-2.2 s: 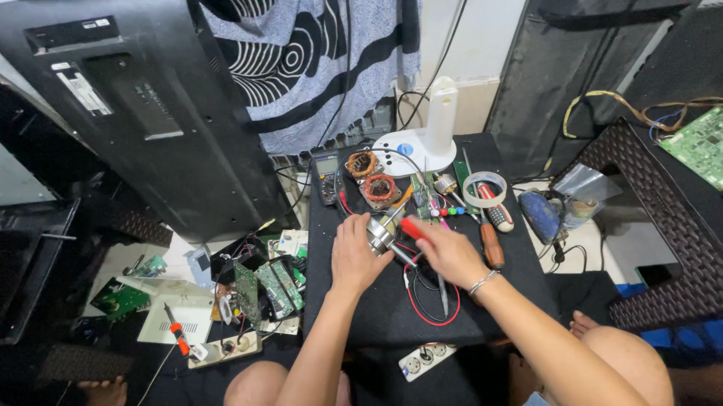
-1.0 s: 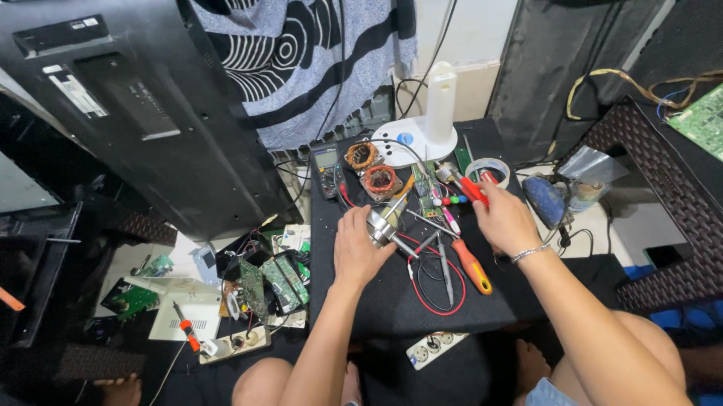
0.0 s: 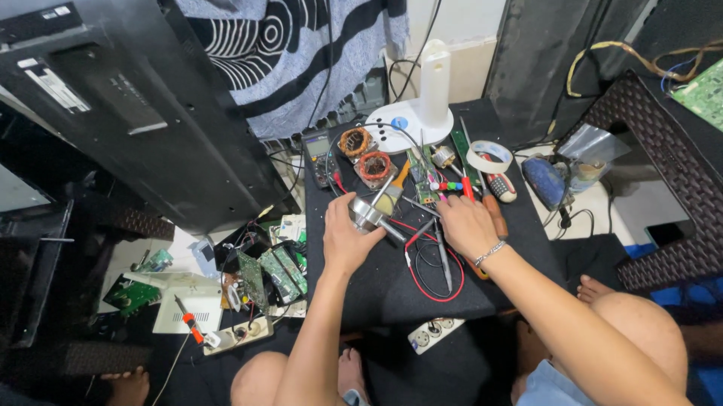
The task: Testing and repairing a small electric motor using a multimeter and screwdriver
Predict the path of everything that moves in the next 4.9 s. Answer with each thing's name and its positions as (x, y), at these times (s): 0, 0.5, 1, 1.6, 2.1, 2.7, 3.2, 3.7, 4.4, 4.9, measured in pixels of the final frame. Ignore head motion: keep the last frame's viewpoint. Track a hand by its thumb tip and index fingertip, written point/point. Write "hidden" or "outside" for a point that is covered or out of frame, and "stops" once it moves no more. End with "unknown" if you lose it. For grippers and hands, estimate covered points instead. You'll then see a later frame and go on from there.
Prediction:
silver electric motor: (364, 214) (367, 217) (370, 216) (370, 216) (372, 215) hidden hidden (369, 218) (381, 212) (380, 212)
metal tweezers: hidden hidden hidden hidden (437, 162) (387, 168) (435, 169) (450, 189) (427, 209) (417, 212)
switch strip with colored buttons: (446, 186) (446, 186) (446, 186) (441, 188) (436, 189) (415, 220) (400, 216) stops
left hand: (383, 233)/(355, 196) (383, 235)/(358, 196) (384, 236)/(360, 196) (383, 236)/(360, 197) (388, 238)/(362, 193) (398, 180)/(400, 182) (409, 216)/(387, 186) (377, 213)/(371, 210) (380, 211)/(381, 216) (378, 210)/(379, 214)
right hand: (443, 219)/(444, 212) (425, 243)/(417, 232) (457, 191)/(455, 178) (408, 184)/(411, 176) (444, 164)/(445, 156) (427, 200)/(422, 190) (425, 192)/(425, 187) (419, 197)/(425, 190) (402, 204)/(399, 203) (400, 207)/(397, 206)

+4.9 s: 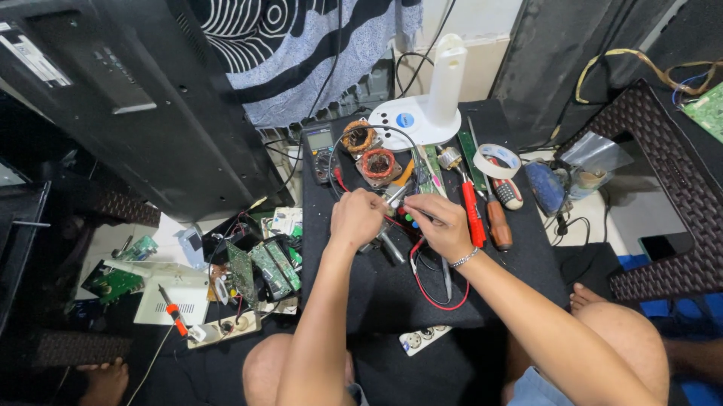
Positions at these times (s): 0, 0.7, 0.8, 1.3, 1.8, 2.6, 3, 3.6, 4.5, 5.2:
silver electric motor: (384, 210) (381, 209) (383, 210) (369, 223) (363, 208) (387, 208) (351, 185) (367, 197) (340, 184) (348, 196)
metal tweezers: (425, 213) (423, 233) (422, 229) (401, 193) (412, 196) (440, 189) (402, 195) (413, 206) (401, 238) (405, 197)
left hand: (383, 208)/(382, 212) (386, 216)/(382, 213) (384, 219)/(383, 213) (396, 236)/(339, 204) (375, 217)/(343, 185) (404, 230)/(378, 179) (372, 195)/(330, 166) (387, 213)/(349, 168) (360, 190)/(314, 173) (365, 202)/(323, 181)
right hand: (407, 206)/(405, 205) (406, 210)/(399, 208) (404, 211)/(398, 207) (399, 208)/(410, 206) (420, 183)/(419, 181) (434, 172)/(438, 170) (421, 205)/(418, 188) (428, 167)/(427, 154) (406, 236)/(395, 234) (416, 211)/(417, 220)

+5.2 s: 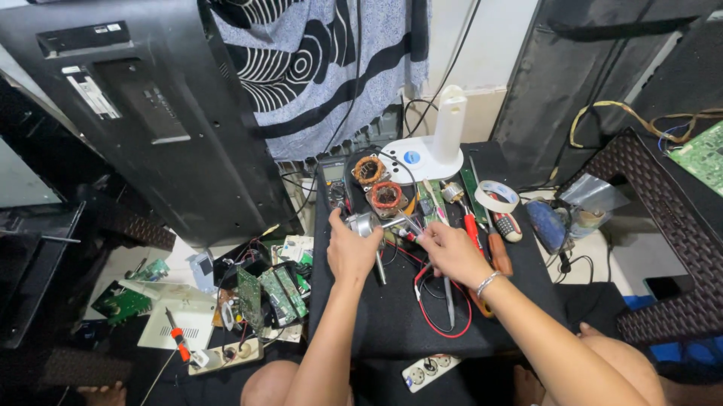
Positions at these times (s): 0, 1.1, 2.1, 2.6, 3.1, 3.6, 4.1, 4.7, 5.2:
silver electric motor: (361, 226) (365, 222) (372, 225) (371, 224) (351, 214) (367, 226) (365, 221) (357, 216) (377, 227)
metal tweezers: (415, 228) (413, 246) (403, 227) (418, 231) (399, 247) (408, 206) (400, 249) (405, 254) (420, 200)
left hand: (377, 231)/(339, 211) (386, 230)/(345, 207) (387, 238)/(350, 202) (391, 232)/(348, 200) (370, 221)/(325, 200) (383, 235)/(348, 203) (382, 226)/(347, 202) (372, 218)/(335, 203) (392, 235)/(354, 205)
right hand: (425, 241)/(425, 249) (413, 242)/(409, 246) (422, 215)/(410, 214) (445, 202)/(427, 202) (426, 225)/(419, 198) (440, 200)/(421, 195) (408, 245)/(399, 218) (433, 223)/(419, 202) (443, 199)/(429, 186)

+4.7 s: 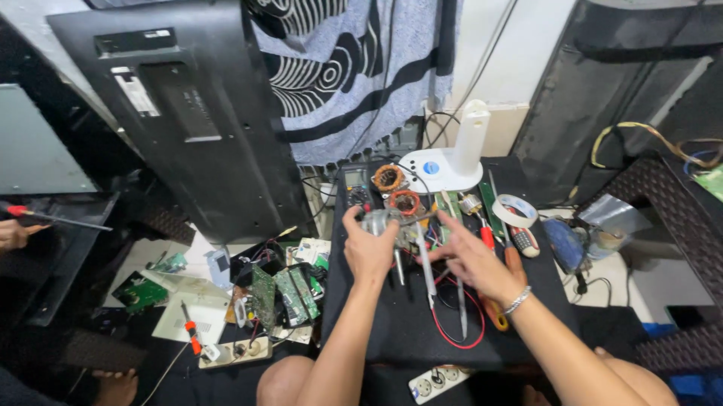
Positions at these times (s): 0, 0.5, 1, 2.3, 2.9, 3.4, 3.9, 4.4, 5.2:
silver electric motor: (380, 222) (398, 234) (377, 227) (387, 227) (371, 222) (387, 234) (396, 236) (382, 240) (381, 235)
metal tweezers: (426, 262) (443, 210) (428, 261) (433, 233) (438, 256) (465, 235) (484, 231) (428, 238) (436, 234)
left hand: (395, 225)/(359, 209) (413, 243)/(377, 211) (394, 226)/(355, 212) (406, 229)/(360, 202) (388, 223)/(346, 205) (402, 233)/(363, 216) (361, 236)/(361, 233) (355, 247)/(358, 245) (400, 240)/(363, 231)
right hand: (456, 233)/(441, 212) (466, 211)/(452, 198) (428, 256)/(424, 237) (458, 214)/(438, 225) (433, 270)/(435, 262) (474, 255)/(473, 237) (496, 245)/(493, 236) (433, 246)/(436, 234) (428, 244)/(435, 249)

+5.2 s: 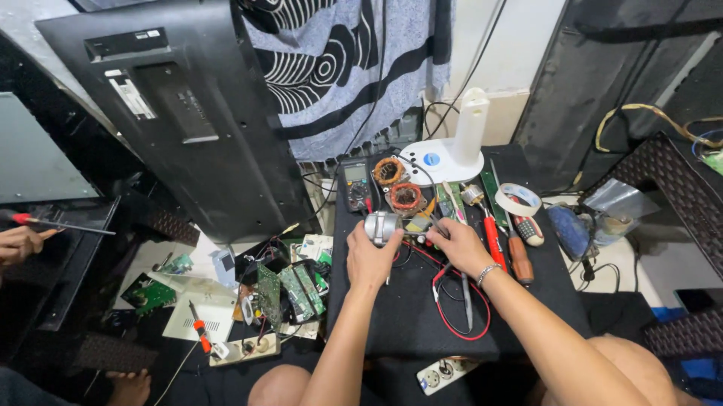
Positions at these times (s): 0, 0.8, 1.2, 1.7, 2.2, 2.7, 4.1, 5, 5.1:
silver electric motor: (381, 228) (387, 224) (389, 225) (392, 226) (383, 222) (394, 227) (382, 213) (408, 225) (412, 229)
metal tweezers: (437, 224) (441, 228) (440, 230) (439, 236) (433, 239) (439, 247) (439, 221) (459, 212) (452, 195)
left hand: (400, 232)/(363, 224) (404, 239)/(368, 220) (413, 242)/(374, 224) (415, 237)/(379, 219) (399, 235)/(367, 206) (408, 243)/(382, 208) (400, 211)/(370, 205) (427, 240)/(401, 213) (432, 246)/(407, 215)
right hand: (429, 236)/(437, 240) (433, 231)/(439, 245) (449, 233)/(450, 235) (452, 243)/(457, 244) (447, 244)/(453, 244) (452, 248)/(455, 247) (442, 229)/(436, 222) (468, 215)/(458, 204) (464, 220)/(455, 204)

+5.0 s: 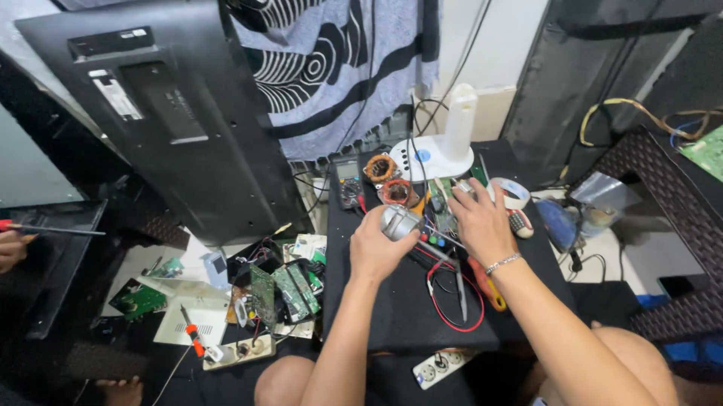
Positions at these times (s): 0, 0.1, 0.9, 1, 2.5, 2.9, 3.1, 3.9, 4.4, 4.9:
silver electric motor: (399, 222) (403, 226) (376, 219) (376, 219) (371, 223) (375, 225) (374, 223) (374, 218) stops
metal tweezers: (448, 209) (441, 192) (431, 230) (431, 227) (440, 227) (438, 198) (443, 194) (436, 202) (433, 195) (425, 200)
left hand: (417, 236)/(391, 210) (422, 242)/(397, 212) (399, 220)/(365, 207) (398, 220)/(366, 208) (350, 224)/(352, 228) (353, 222)/(358, 238) (353, 222)/(357, 239) (373, 207)/(353, 204) (394, 223)/(361, 204) (397, 226)/(362, 202)
right hand: (457, 211)/(447, 201) (453, 216)/(444, 201) (426, 236)/(426, 233) (425, 234)/(428, 238) (442, 232)/(441, 227) (444, 212)/(441, 210) (446, 210)/(443, 207) (443, 211)/(443, 211) (436, 212)/(436, 212) (427, 217)/(428, 217)

